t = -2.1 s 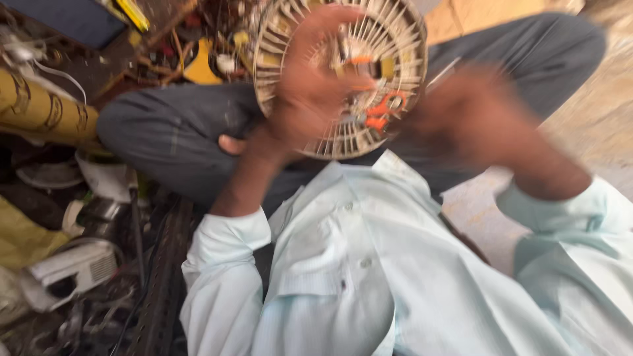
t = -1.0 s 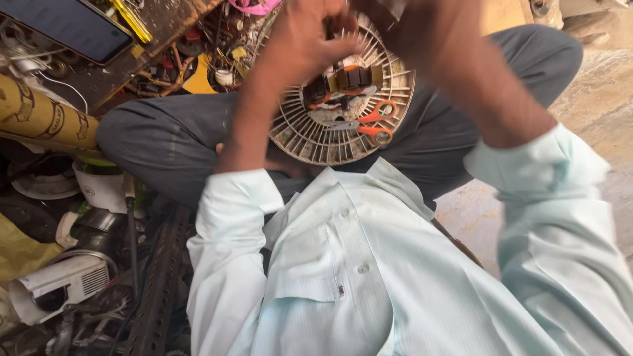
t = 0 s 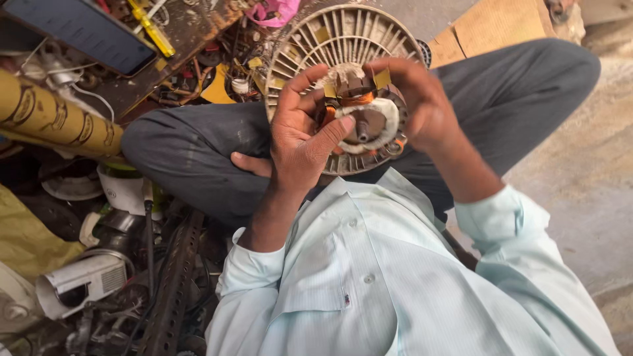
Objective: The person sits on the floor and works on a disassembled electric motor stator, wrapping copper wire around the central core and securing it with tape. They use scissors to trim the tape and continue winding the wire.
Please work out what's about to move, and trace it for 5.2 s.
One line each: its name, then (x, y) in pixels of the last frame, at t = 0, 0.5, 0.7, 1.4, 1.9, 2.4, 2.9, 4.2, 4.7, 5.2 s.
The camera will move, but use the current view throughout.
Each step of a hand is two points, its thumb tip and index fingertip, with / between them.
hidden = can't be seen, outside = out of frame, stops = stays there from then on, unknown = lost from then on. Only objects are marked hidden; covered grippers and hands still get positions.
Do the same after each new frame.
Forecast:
motor stator with shaft and copper windings: (362, 111) (350, 117) (349, 119) (355, 96) (348, 96) (350, 90) (362, 90) (367, 87) (352, 90) (357, 93)
left hand: (346, 122)/(325, 71) (338, 121)/(335, 93) (342, 114)/(344, 99) (338, 128)/(305, 80) (335, 116)/(305, 65) (351, 102)/(333, 52) (354, 105)/(357, 93) (366, 100)/(369, 98) (348, 69)/(349, 62) (359, 58)/(358, 50)
right hand: (402, 101)/(378, 70) (386, 94)/(350, 90) (381, 101)/(351, 93) (372, 120)/(370, 75) (365, 115)/(367, 80) (358, 107)/(365, 77) (387, 84)/(375, 80) (422, 127)/(419, 123) (377, 117)/(368, 111) unknown

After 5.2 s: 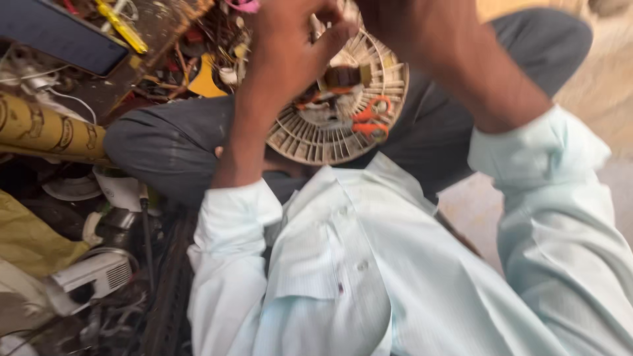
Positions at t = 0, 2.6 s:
left hand: (331, 43)/(329, 34) (342, 27)/(335, 22)

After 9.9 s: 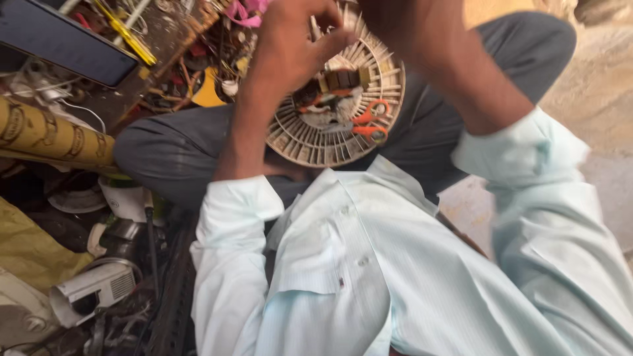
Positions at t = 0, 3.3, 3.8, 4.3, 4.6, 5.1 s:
small spool of copper wire: hidden (397, 39) (418, 84) (441, 57) (456, 41) hidden
left hand: (334, 46)/(330, 38) (341, 101)/(335, 100) (332, 89)/(334, 83) (340, 47)/(330, 39) (352, 86)/(352, 80) (319, 86)/(319, 70)

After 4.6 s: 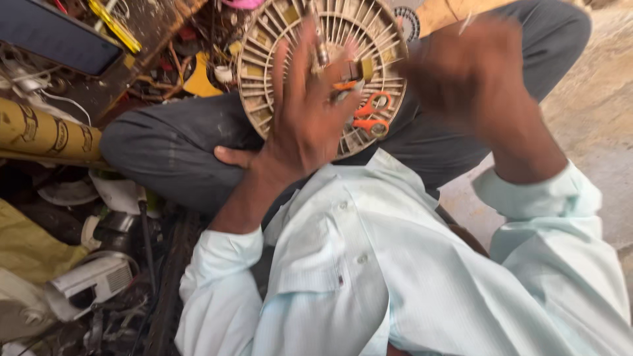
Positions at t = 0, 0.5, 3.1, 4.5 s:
motor stator with shaft and copper windings: (338, 72) (338, 72) (338, 72) (319, 87)
left hand: (349, 90)/(349, 84) (315, 88)/(315, 72) (340, 51)/(329, 49) (322, 58)/(319, 47)
right hand: (404, 79)/(399, 68) (360, 150)/(352, 141) (349, 28)/(346, 19) (350, 93)/(347, 89)

